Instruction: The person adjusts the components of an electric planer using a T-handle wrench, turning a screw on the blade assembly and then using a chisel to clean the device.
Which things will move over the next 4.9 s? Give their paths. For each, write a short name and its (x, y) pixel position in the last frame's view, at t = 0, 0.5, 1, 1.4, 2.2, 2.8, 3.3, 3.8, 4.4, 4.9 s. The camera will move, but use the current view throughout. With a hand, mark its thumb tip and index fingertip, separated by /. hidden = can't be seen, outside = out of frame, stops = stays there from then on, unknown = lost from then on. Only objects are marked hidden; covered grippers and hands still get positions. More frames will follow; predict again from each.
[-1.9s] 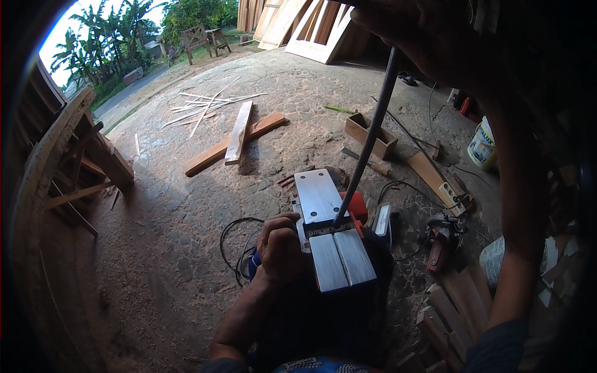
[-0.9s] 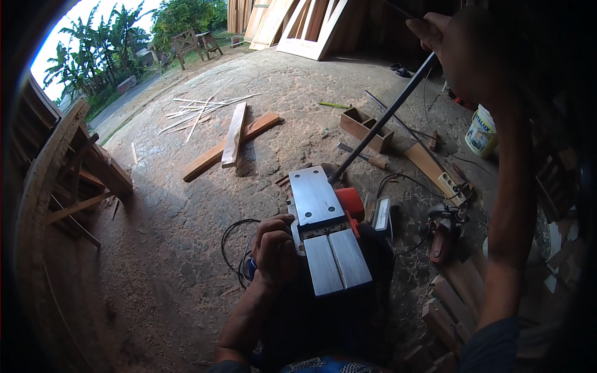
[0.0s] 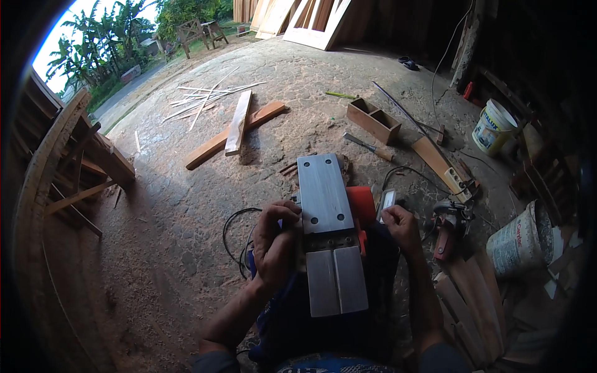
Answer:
orange electric planer: (332, 238) (331, 238) (333, 237) (334, 237) (328, 237) (329, 235) (332, 236) (332, 236) (333, 232) (330, 211)
left hand: (291, 238)/(296, 220) (297, 240)/(289, 219) (299, 238)/(292, 219) (298, 239)/(292, 223) (290, 240)/(285, 225) (288, 237)/(284, 225) (290, 238)/(288, 227) (291, 237)/(288, 226) (290, 223)/(290, 216) (280, 193)/(292, 202)
right hand: (379, 218)/(380, 220) (337, 245)/(344, 237) (341, 243)/(346, 236) (323, 247)/(333, 239) (320, 245)/(320, 241) (320, 248)/(315, 243) (354, 243)/(358, 238) (357, 240)/(363, 238) (360, 232)/(359, 225) (358, 201)/(357, 204)

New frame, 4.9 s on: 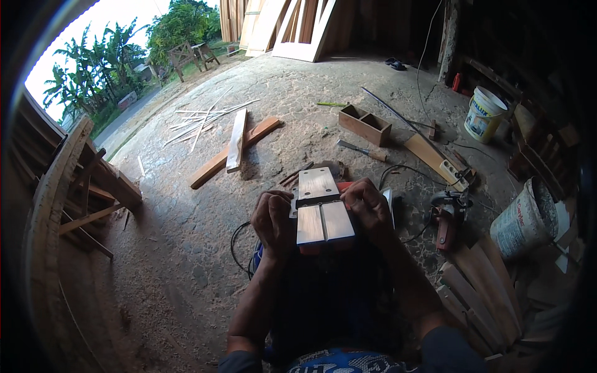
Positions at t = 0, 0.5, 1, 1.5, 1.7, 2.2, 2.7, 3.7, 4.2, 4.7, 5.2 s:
left hand: (274, 197)/(287, 205) (280, 197)/(289, 202) (284, 196)/(289, 199) (292, 198)/(289, 195) (293, 198)/(289, 196) (284, 194)/(290, 196) stops
right hand: (346, 197)/(347, 200) (348, 189)/(343, 192) (347, 187)/(341, 189) stops

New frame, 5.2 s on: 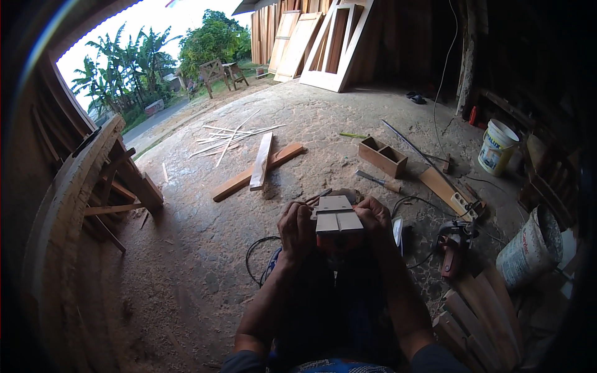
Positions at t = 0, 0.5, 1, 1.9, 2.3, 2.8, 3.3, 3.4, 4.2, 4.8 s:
T-handle wrench: hidden hidden hidden hidden hidden hidden hidden hidden (408, 267) (462, 200)
left hand: (305, 211)/(309, 213) (299, 208)/(306, 213) (296, 208)/(303, 213) (298, 208)/(304, 214) (297, 208)/(305, 214) (300, 212)/(304, 216) (307, 215)/(306, 216) (305, 214)/(305, 216) (302, 212)/(306, 216) (302, 220)/(304, 226)
right hand: (357, 208)/(357, 214) (356, 209)/(354, 214) (353, 211)/(352, 215) (355, 210)/(353, 215) (356, 209)/(353, 213) (355, 257)/(352, 250) (365, 257)/(365, 247) (371, 246)/(372, 235) (401, 259)/(400, 254) (461, 180)/(450, 176)

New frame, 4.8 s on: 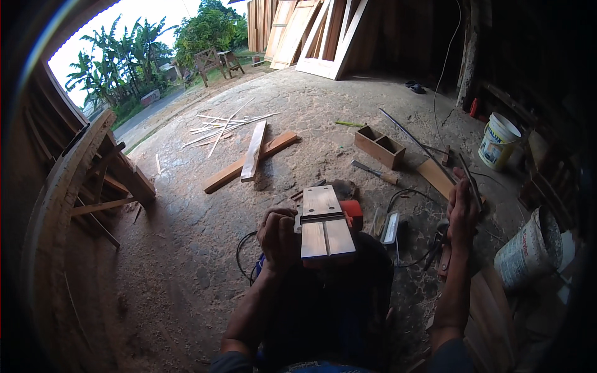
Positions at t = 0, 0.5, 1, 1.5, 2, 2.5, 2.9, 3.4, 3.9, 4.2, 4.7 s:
orange electric planer: (326, 223) (332, 240) stops
T-handle wrench: (464, 200) (451, 117) (347, 135) (339, 146) (323, 140) (321, 146) (326, 136) (317, 145) (301, 143) (298, 147) (354, 138)
left hand: (289, 219)/(291, 225) (298, 242)/(297, 244) (297, 244)/(296, 244) (297, 245)/(296, 245) (297, 245)/(296, 244) (295, 240)/(295, 242) (297, 242)/(296, 244) (298, 242)/(297, 243) (298, 242)/(297, 243) (297, 240)/(296, 243) (293, 241)/(295, 243)
right hand: (464, 179)/(452, 173) (482, 11)/outside (357, 11)/(322, 25) (343, 26)/(317, 38) (301, 38)/(292, 46) (300, 38)/(296, 35) (324, 19)/(309, 36) (302, 36)/(293, 43) (284, 46)/(273, 42) (278, 44)/(274, 42) (350, 27)/(335, 40)

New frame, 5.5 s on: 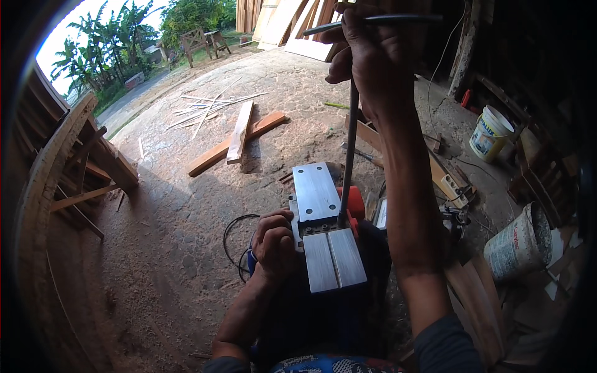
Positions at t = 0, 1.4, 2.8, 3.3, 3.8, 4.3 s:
orange electric planer: (326, 227) (325, 206) (324, 205) (324, 205) (327, 204) (324, 232)
T-handle wrench: (353, 119) (375, 178) (373, 177) (390, 190) (382, 212) (383, 149)
left hand: (289, 230)/(290, 233) (283, 192)/(290, 197) (290, 197)/(290, 200) (290, 197)/(290, 198) (285, 195)/(291, 198) (287, 235)/(287, 237)
right hand: (347, 11)/(335, 7) (359, 170)/(358, 170) (359, 171)/(358, 172) (386, 179)/(377, 190) (381, 220)/(377, 220) (390, 156)/(376, 143)

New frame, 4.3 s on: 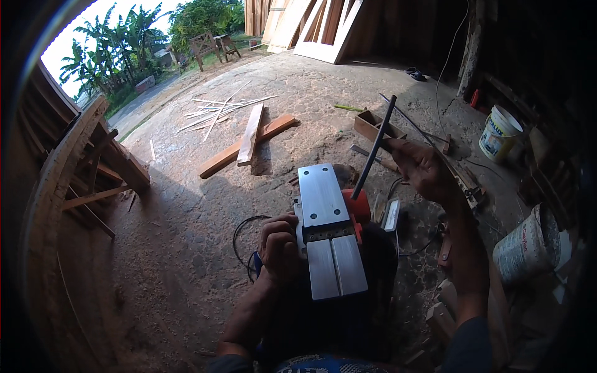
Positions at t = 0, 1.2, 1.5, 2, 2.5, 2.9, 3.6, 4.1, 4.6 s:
orange electric planer: (329, 231) (331, 230) (331, 231) (332, 214) (330, 205) stops
T-handle wrench: (387, 149) (360, 163) (360, 167) (366, 162) stops
left hand: (293, 234)/(293, 236) (297, 238)/(296, 237) (295, 236)/(296, 236) (293, 206)/(295, 214) (289, 195)/(296, 199) (294, 196)/(297, 197) (293, 195)/(296, 197) (294, 196)/(296, 199) (298, 198)/(296, 200)
right hand: (394, 157)/(381, 144) (354, 176)/(332, 160) (354, 175)/(332, 158) (364, 163)/(364, 172) (364, 165)/(360, 180) stops

